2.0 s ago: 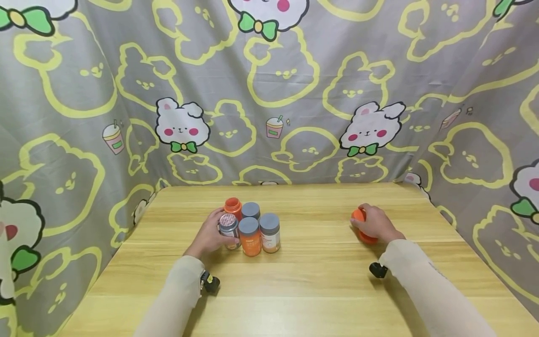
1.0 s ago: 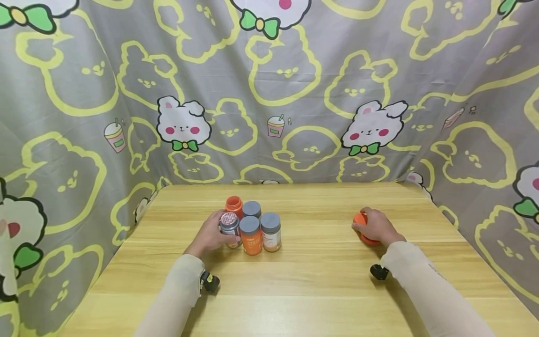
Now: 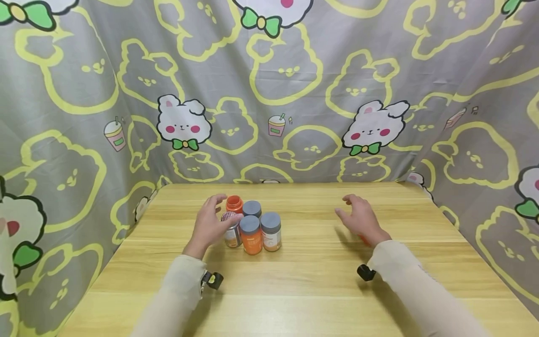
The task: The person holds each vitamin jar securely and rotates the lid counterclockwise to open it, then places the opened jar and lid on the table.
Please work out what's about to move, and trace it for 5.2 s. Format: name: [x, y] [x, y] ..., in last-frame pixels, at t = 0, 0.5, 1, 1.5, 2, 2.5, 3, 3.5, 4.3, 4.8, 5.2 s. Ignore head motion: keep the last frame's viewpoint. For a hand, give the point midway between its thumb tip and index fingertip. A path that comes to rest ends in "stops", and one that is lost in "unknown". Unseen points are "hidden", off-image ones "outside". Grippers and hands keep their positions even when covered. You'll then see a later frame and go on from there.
clear vitamin jar with white label: [272, 237] [272, 237] [272, 237] [273, 235] [289, 237] [295, 237] [296, 234] [297, 236] [299, 241] stops
grey jar lid: [270, 221] [270, 221] [270, 221] [272, 220] [289, 220] [300, 221] [306, 219] [309, 226] [311, 232] stops
left hand: [234, 207] [271, 229] [278, 251] [275, 254] [281, 246] [292, 241] [302, 238] [300, 241] [299, 244] stops
right hand: [341, 206] [298, 218] [275, 225] [274, 225] [290, 226] [302, 226] [307, 224] [307, 227] [307, 232] stops

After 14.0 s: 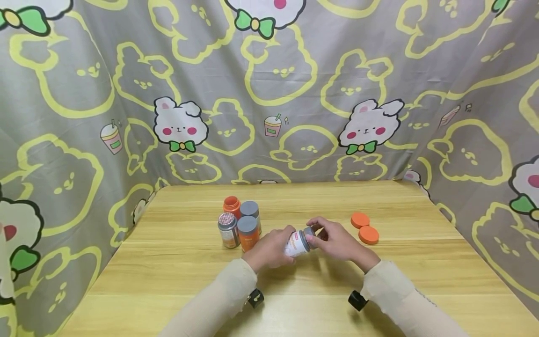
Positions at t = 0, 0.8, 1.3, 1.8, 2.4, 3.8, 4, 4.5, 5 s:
clear vitamin jar with white label: [296, 243] [297, 243] [298, 243] [299, 244] [298, 242] [300, 242] [301, 240] [303, 233] [305, 221]
grey jar lid: [308, 236] [310, 235] [311, 234] [312, 236] [312, 234] [318, 233] [322, 230] [336, 222] [354, 214]
left hand: [297, 251] [298, 251] [298, 251] [300, 253] [300, 250] [301, 249] [301, 247] [303, 240] [306, 227]
right hand: [307, 234] [308, 235] [308, 233] [311, 235] [312, 235] [315, 235] [318, 231] [333, 222] [350, 214]

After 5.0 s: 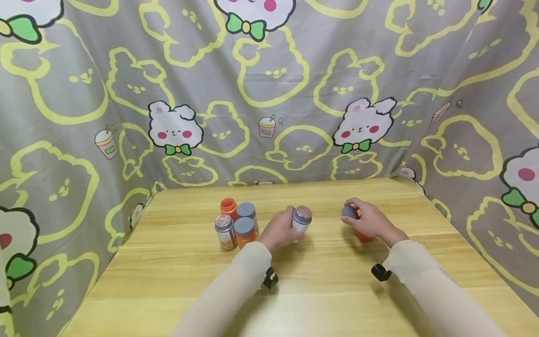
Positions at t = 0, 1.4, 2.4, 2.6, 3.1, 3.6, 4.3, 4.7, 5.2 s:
clear vitamin jar with white label: [301, 221] [289, 209] stops
grey jar lid: [349, 213] [370, 212] [370, 216] stops
left hand: [302, 227] [291, 212] [291, 211] [291, 211] [291, 211] [290, 209] [281, 214] [244, 233] [247, 238]
right hand: [345, 213] [369, 212] [370, 215] [370, 215] [369, 215] [369, 215] [336, 199] [297, 219] [281, 231]

